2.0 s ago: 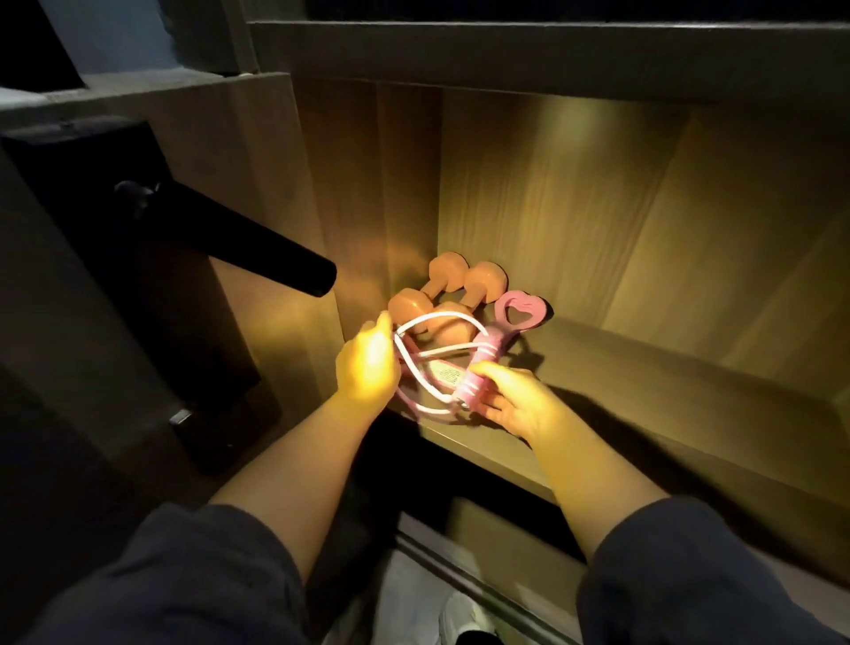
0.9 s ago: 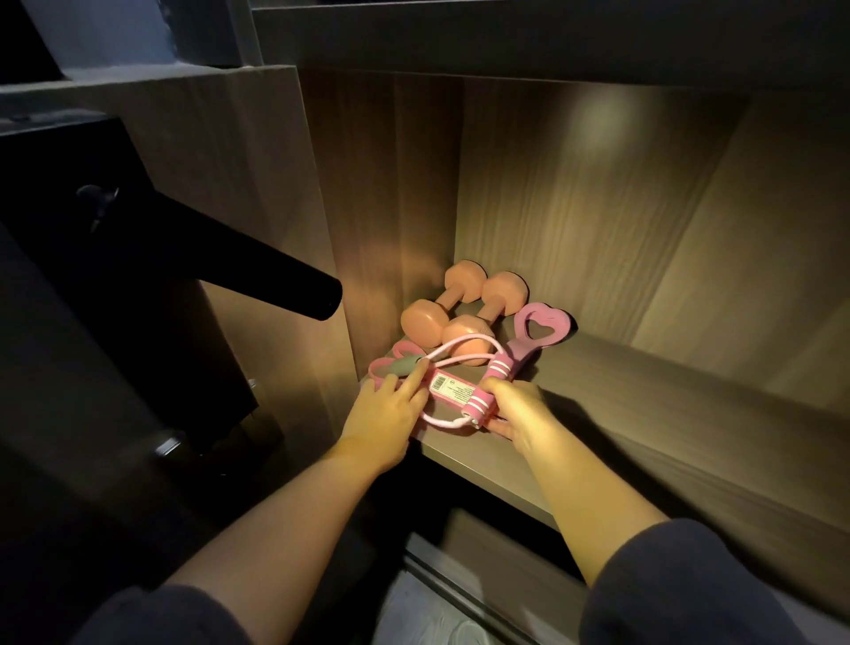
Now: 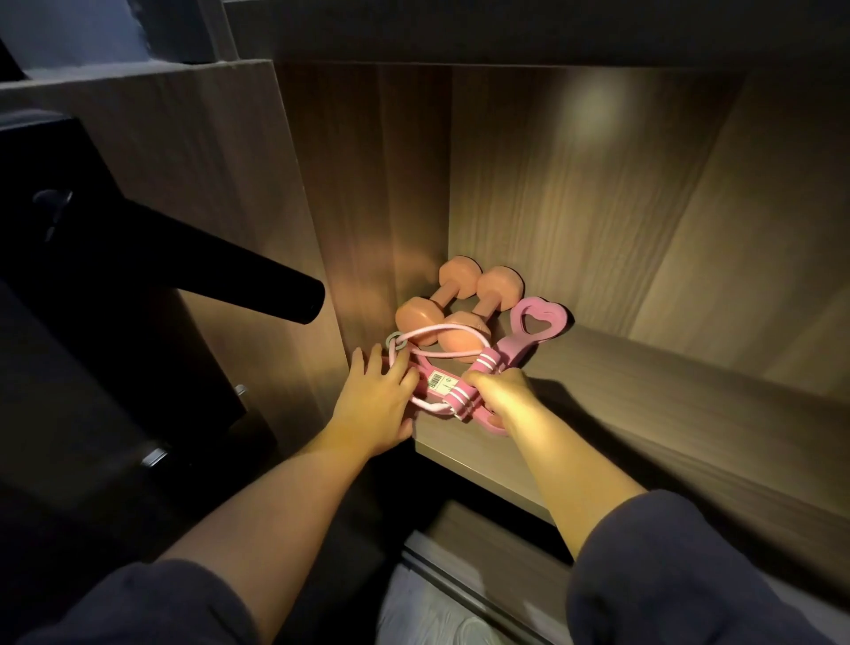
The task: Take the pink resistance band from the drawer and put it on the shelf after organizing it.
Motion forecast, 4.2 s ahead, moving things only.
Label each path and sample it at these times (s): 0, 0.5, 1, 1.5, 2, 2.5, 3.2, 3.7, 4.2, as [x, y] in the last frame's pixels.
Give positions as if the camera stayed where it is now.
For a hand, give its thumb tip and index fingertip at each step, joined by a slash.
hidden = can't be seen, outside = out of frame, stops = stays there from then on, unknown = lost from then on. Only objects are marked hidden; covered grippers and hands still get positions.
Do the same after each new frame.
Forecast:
pink resistance band with striped foam handles: [453, 375] [449, 382] [445, 375] [439, 374] [441, 378] [441, 375] [443, 381] [434, 378] [431, 380]
left hand: [415, 412]/[416, 364] [440, 409]/[440, 349] [439, 404]/[434, 382] [434, 400]/[427, 380] [432, 393]/[420, 386] [420, 382]/[414, 378] [431, 387]/[430, 369] [425, 366]/[411, 343] [401, 347]/[400, 314]
right hand: [465, 377]/[477, 383] [473, 367]/[505, 349] [468, 378]/[469, 367] [465, 364]/[455, 362] [468, 388]/[479, 374] [463, 380]/[467, 373] [478, 399]/[485, 360] [453, 396]/[446, 358] [459, 401]/[444, 356]

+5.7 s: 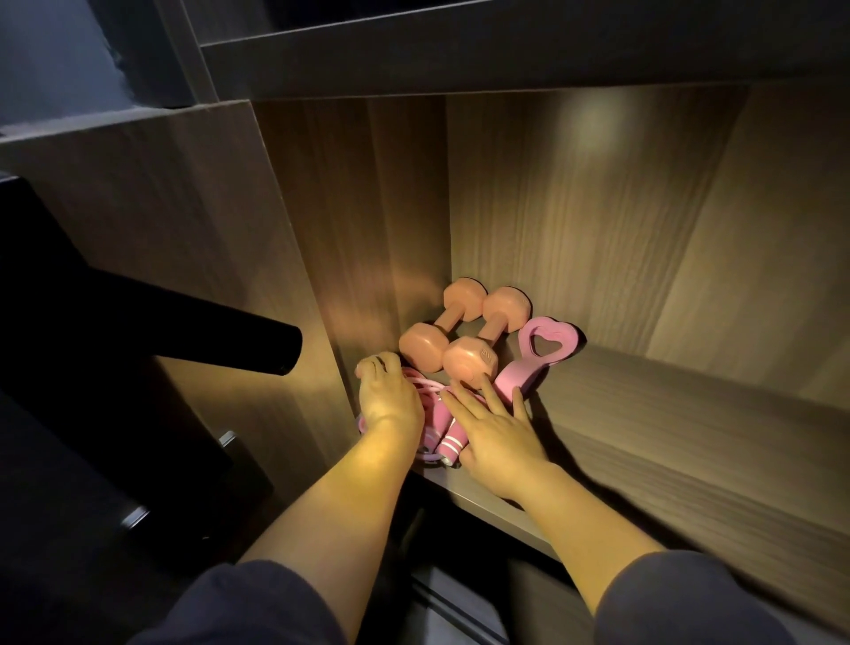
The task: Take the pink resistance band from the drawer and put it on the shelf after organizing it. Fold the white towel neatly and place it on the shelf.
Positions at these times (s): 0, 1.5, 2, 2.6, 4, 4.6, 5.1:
left hand: [392, 391]/[382, 370] [535, 503]/[517, 426] [780, 451]/[674, 365] unknown
right hand: [467, 437]/[443, 380] [574, 462]/[586, 387] outside/[794, 392] unknown

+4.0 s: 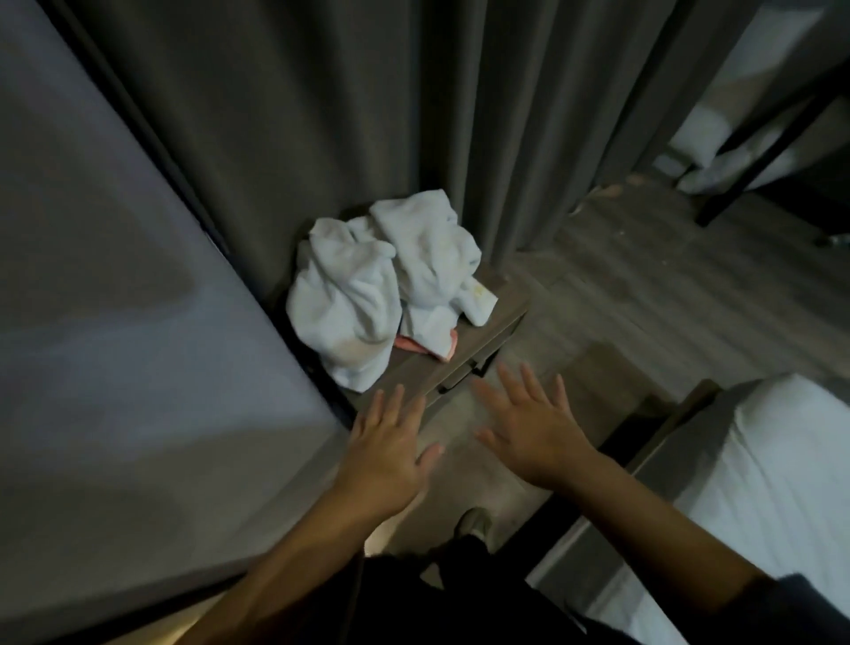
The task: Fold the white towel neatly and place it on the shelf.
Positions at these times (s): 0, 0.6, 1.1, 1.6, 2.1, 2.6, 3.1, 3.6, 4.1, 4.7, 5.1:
white towel: [345, 303] [345, 303] [341, 305] [357, 286] [351, 247] [340, 182] [354, 16] outside [390, 191] [371, 135] [391, 126]
left hand: [439, 438]/[420, 386] [403, 295]/[372, 279] [360, 255]/[351, 256] [357, 214]/[361, 209] [345, 119]/[354, 115] outside unknown
right hand: [470, 421]/[475, 369] [443, 285]/[433, 253] [413, 253]/[389, 230] [396, 236]/[357, 211] [351, 109]/[331, 113] outside outside unknown

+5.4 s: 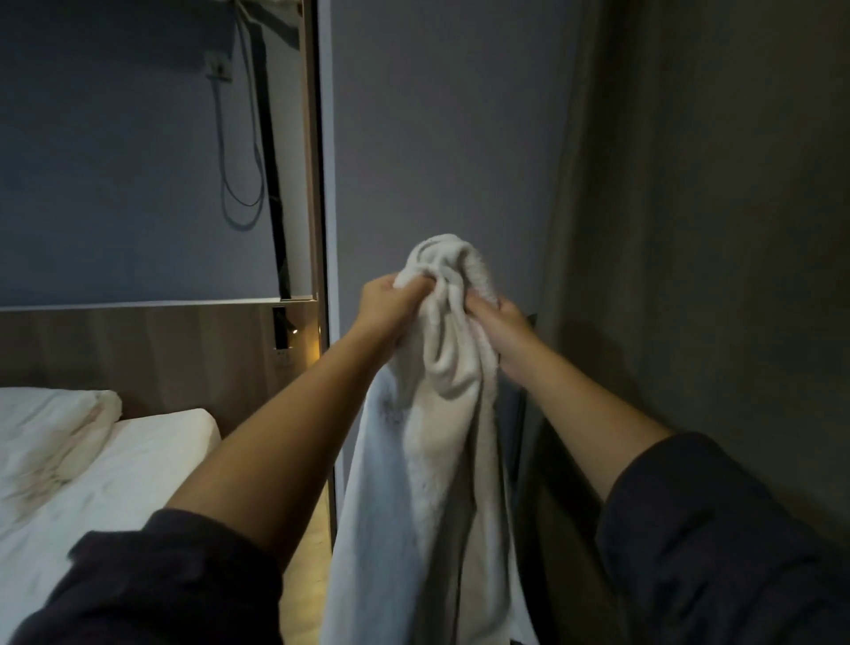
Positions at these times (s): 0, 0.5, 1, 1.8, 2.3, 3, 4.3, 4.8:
white towel: [428, 452] [401, 432] [306, 538] [179, 521] [211, 444] [239, 367] [253, 365] [237, 376]
left hand: [427, 282]/[431, 287] [347, 284]/[348, 288] [286, 381]/[291, 378] [176, 427]/[176, 427] [197, 380]/[193, 383] [235, 332]/[239, 334] [266, 345]/[268, 341] [244, 338]/[255, 339]
right hand: [455, 293]/[455, 298] [465, 339]/[461, 334] [350, 392]/[340, 384] [235, 437]/[245, 430] [254, 392]/[248, 393] [275, 339]/[266, 340] [280, 349]/[272, 344] [261, 350]/[264, 347]

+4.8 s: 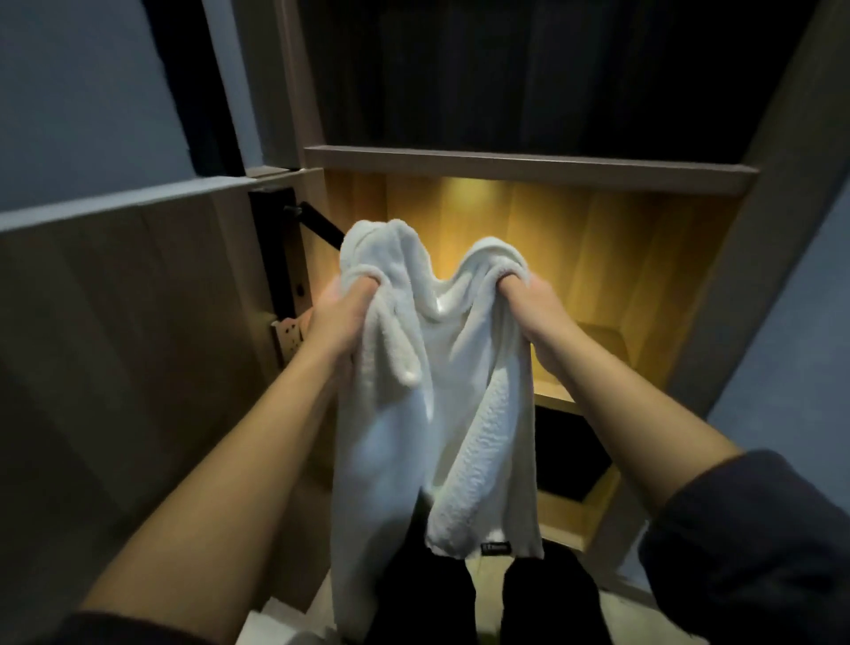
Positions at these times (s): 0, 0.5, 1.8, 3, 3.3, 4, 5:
white towel: [432, 399] [464, 413] [438, 392] [473, 403] [464, 400] [472, 411] [493, 389]
left hand: [381, 282]/[384, 276] [478, 319]/[496, 282] [387, 280]/[381, 269] [473, 280]/[492, 252] [462, 274]/[460, 238] [476, 289]/[488, 270] [417, 240]/[421, 258]
right hand: [502, 279]/[482, 272] [484, 290]/[460, 293] [620, 353]/[609, 358] [509, 299]/[498, 274] [514, 269]/[521, 280] [590, 305]/[569, 305] [590, 249]/[590, 267]

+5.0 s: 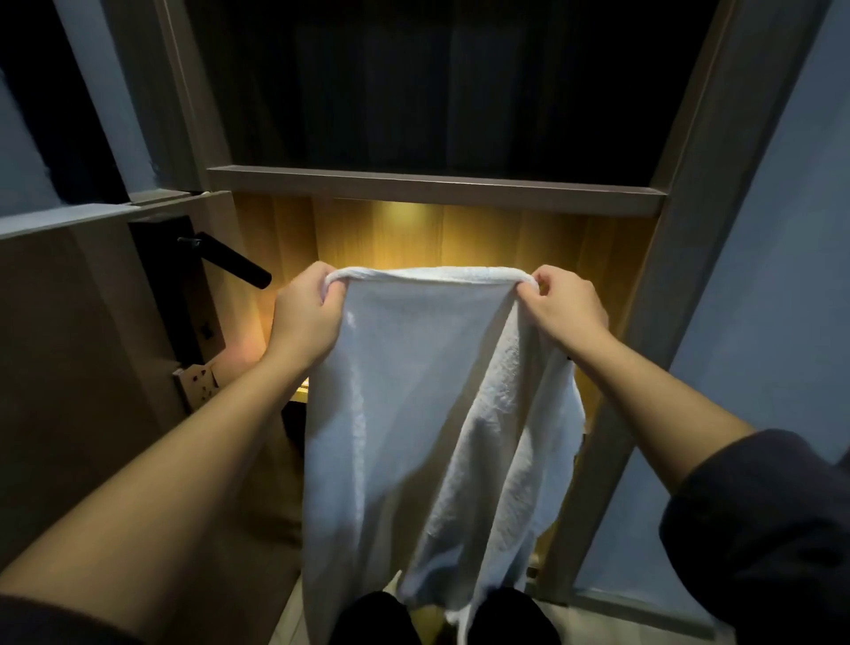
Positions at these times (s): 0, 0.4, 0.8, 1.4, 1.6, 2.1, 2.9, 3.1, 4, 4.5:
white towel: [432, 432] [423, 427] [416, 451] [418, 456] [415, 448] [400, 461] [428, 439] [420, 430] [434, 478] [418, 470]
left hand: [337, 274]/[344, 293] [361, 258]/[360, 274] [424, 276]/[428, 282] [401, 328]/[374, 349] [367, 340]/[338, 359] [365, 266]/[358, 300] [380, 317]/[354, 336] [369, 320]/[333, 333] [432, 313]/[443, 313] [411, 327]/[428, 322]
right hand: [521, 275]/[523, 293] [514, 290]/[521, 308] [432, 334]/[429, 317] [469, 287]/[455, 301] [512, 279]/[494, 290] [473, 290]/[470, 273] [508, 282]/[493, 294] [525, 277]/[507, 285] [444, 287]/[443, 292] [444, 335]/[436, 314]

